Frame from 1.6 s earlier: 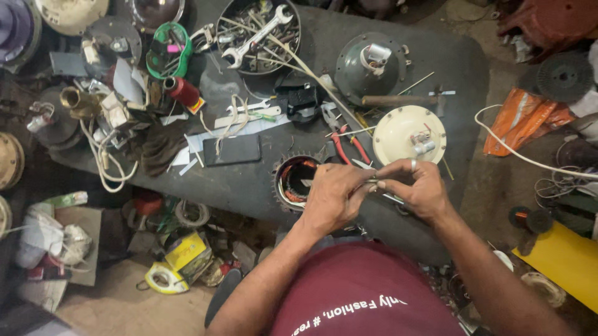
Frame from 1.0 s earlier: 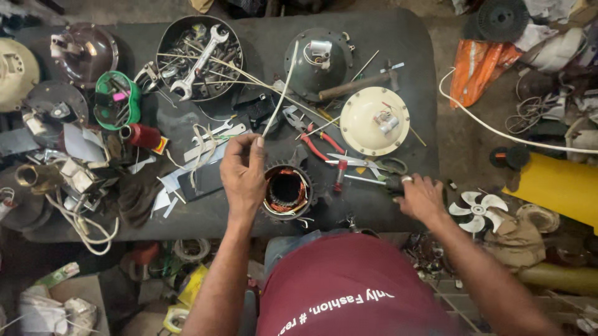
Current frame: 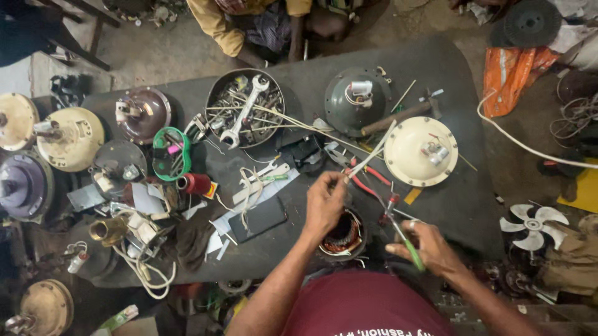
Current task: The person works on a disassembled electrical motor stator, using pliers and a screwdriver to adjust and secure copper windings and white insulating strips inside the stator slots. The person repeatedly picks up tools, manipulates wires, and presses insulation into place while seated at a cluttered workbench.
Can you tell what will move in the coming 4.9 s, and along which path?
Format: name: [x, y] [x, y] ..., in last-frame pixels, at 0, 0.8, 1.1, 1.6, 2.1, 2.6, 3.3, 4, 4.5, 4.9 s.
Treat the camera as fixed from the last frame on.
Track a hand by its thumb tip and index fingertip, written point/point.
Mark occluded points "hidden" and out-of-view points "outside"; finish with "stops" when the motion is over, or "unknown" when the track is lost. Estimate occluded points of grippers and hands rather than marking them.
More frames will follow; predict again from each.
green-handled scissors: [404, 239] [406, 199] [413, 195] stops
white insulating sleeve: [363, 165] [321, 183] [352, 254] [403, 263] [387, 249] [394, 256] [401, 220] [419, 184] [442, 182] [441, 175]
left hand: [344, 179]/[344, 179] [322, 184]/[322, 177] [340, 211]/[348, 203] [379, 237]/[380, 227] [359, 254]/[360, 247] [368, 254]/[368, 250] [352, 223]/[346, 210] [390, 225]/[391, 221] stops
right hand: [387, 250]/[402, 241] [416, 217]/[425, 202] [373, 257]/[361, 240] [419, 276]/[409, 268] [422, 251]/[415, 244] [417, 255]/[413, 247] [419, 229]/[417, 222] [411, 209]/[415, 206] [412, 198]/[412, 196] [407, 198]/[408, 196]

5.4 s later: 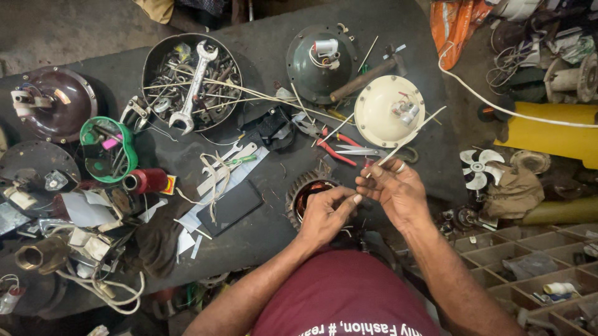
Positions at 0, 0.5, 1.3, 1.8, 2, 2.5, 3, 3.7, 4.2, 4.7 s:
white insulating sleeve: [406, 140] [378, 148] [406, 207] [405, 225] [402, 225] [393, 230] [379, 235] [376, 231] [369, 213] [381, 215]
motor stator with copper windings: [313, 198] [313, 198] [313, 198] [313, 198] [313, 198] [316, 207] [314, 207] [315, 206] [316, 209] [318, 210]
left hand: [357, 198]/[358, 197] [354, 202]/[350, 192] [347, 223]/[349, 216] [349, 221]/[351, 218] [343, 221]/[349, 212] [331, 220]/[341, 203] [328, 218]/[338, 198] [335, 224]/[340, 208] [334, 222]/[340, 205] [368, 225]/[375, 209]
right hand: [376, 168]/[376, 165] [354, 187]/[356, 184] [356, 219]/[357, 211] [359, 224]/[361, 218] [355, 225]/[359, 219] [346, 228]/[347, 221] [346, 221]/[346, 216] [349, 226]/[350, 222] [345, 218]/[344, 214] [373, 223]/[375, 215]

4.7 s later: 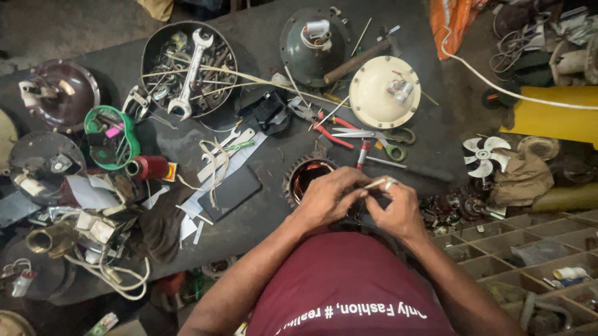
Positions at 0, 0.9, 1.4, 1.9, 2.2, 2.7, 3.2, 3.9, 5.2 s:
white insulating sleeve: [374, 184] [361, 181] [368, 191] [376, 189] [371, 186] [370, 183] [379, 184] [379, 184] [360, 180]
left hand: [361, 193]/[367, 177] [332, 191]/[341, 172] [335, 196]/[339, 183] [340, 195]/[339, 183] [341, 192]/[339, 182] [366, 199]/[369, 176] [373, 192]/[372, 183] [373, 192]/[373, 183] [358, 188]/[359, 178]
right hand: [367, 194]/[370, 186] [353, 191]/[356, 175] [357, 195]/[357, 191] [352, 191]/[355, 186] [350, 188]/[350, 183] [349, 194]/[351, 187] [395, 184]/[394, 176] [387, 186]/[391, 183] [366, 181]/[361, 170]

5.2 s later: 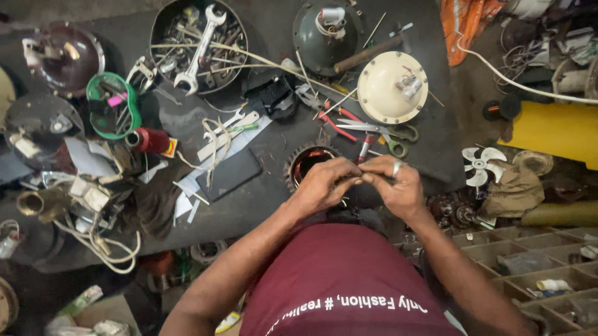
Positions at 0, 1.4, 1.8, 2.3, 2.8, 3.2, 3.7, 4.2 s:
white insulating sleeve: [361, 175] [319, 173] [326, 159] [327, 155] [325, 184] [329, 195] stops
left hand: [358, 182]/[360, 173] [312, 187]/[310, 186] [346, 227]/[341, 222] [347, 207]/[339, 199] [342, 203]/[341, 198] [338, 200]/[339, 194] [345, 207]/[346, 205] [342, 220]/[337, 219]
right hand: [366, 177]/[363, 165] [338, 175]/[328, 169] [348, 174]/[337, 169] [349, 176]/[333, 172] [341, 182]/[328, 186] [340, 184]/[323, 186] [339, 183]/[319, 181] [342, 176]/[330, 187]

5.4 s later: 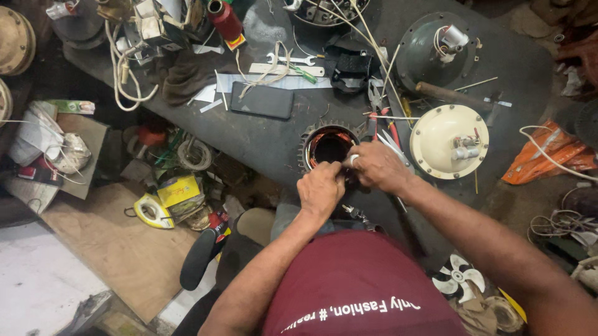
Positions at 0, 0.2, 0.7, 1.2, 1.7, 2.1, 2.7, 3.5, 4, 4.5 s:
white insulating sleeve: hidden hidden hidden hidden hidden hidden [343, 169] [332, 175] [337, 162] [337, 162]
left hand: [341, 174]/[339, 170] [341, 175]/[339, 172] [332, 176]/[337, 170] [340, 191]/[335, 178] [335, 182]/[334, 161] [341, 185]/[335, 166] [318, 200]/[299, 167] [290, 197]/[272, 173] [306, 170]/[281, 160] [316, 157]/[302, 138]
right hand: [359, 174]/[345, 166] [361, 170]/[347, 165] [358, 168]/[351, 164] [348, 159]/[340, 156] [349, 161]/[347, 159] [350, 171]/[352, 169] [394, 153]/[387, 140] [351, 181]/[337, 176] [372, 160]/[376, 140] [354, 191]/[372, 156]

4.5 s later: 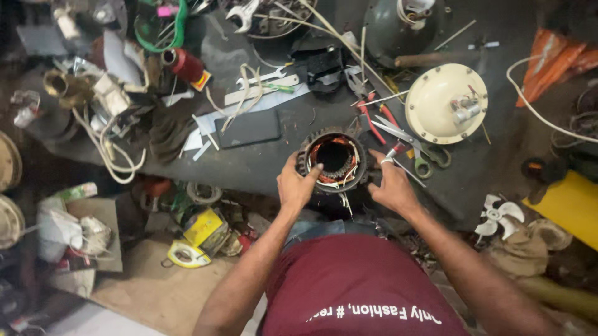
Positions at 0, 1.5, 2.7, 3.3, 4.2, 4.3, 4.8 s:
white insulating sleeve: [346, 175] [346, 175] [346, 175] [328, 167] [320, 169] [318, 171] [323, 172]
motor stator with copper windings: [335, 161] [324, 162] [324, 162] [322, 162] stops
left hand: [319, 167]/[300, 152] [294, 192]/[297, 188] [300, 202]/[293, 201] [299, 172]/[313, 158] [292, 165]/[298, 159] [295, 166]/[298, 159] [295, 172]/[299, 158]
right hand: [368, 185]/[373, 145] [369, 223]/[373, 212] [345, 195]/[346, 187] [330, 172]/[331, 171] [328, 164]/[325, 160] [327, 161]/[324, 157] [331, 176]/[334, 172]

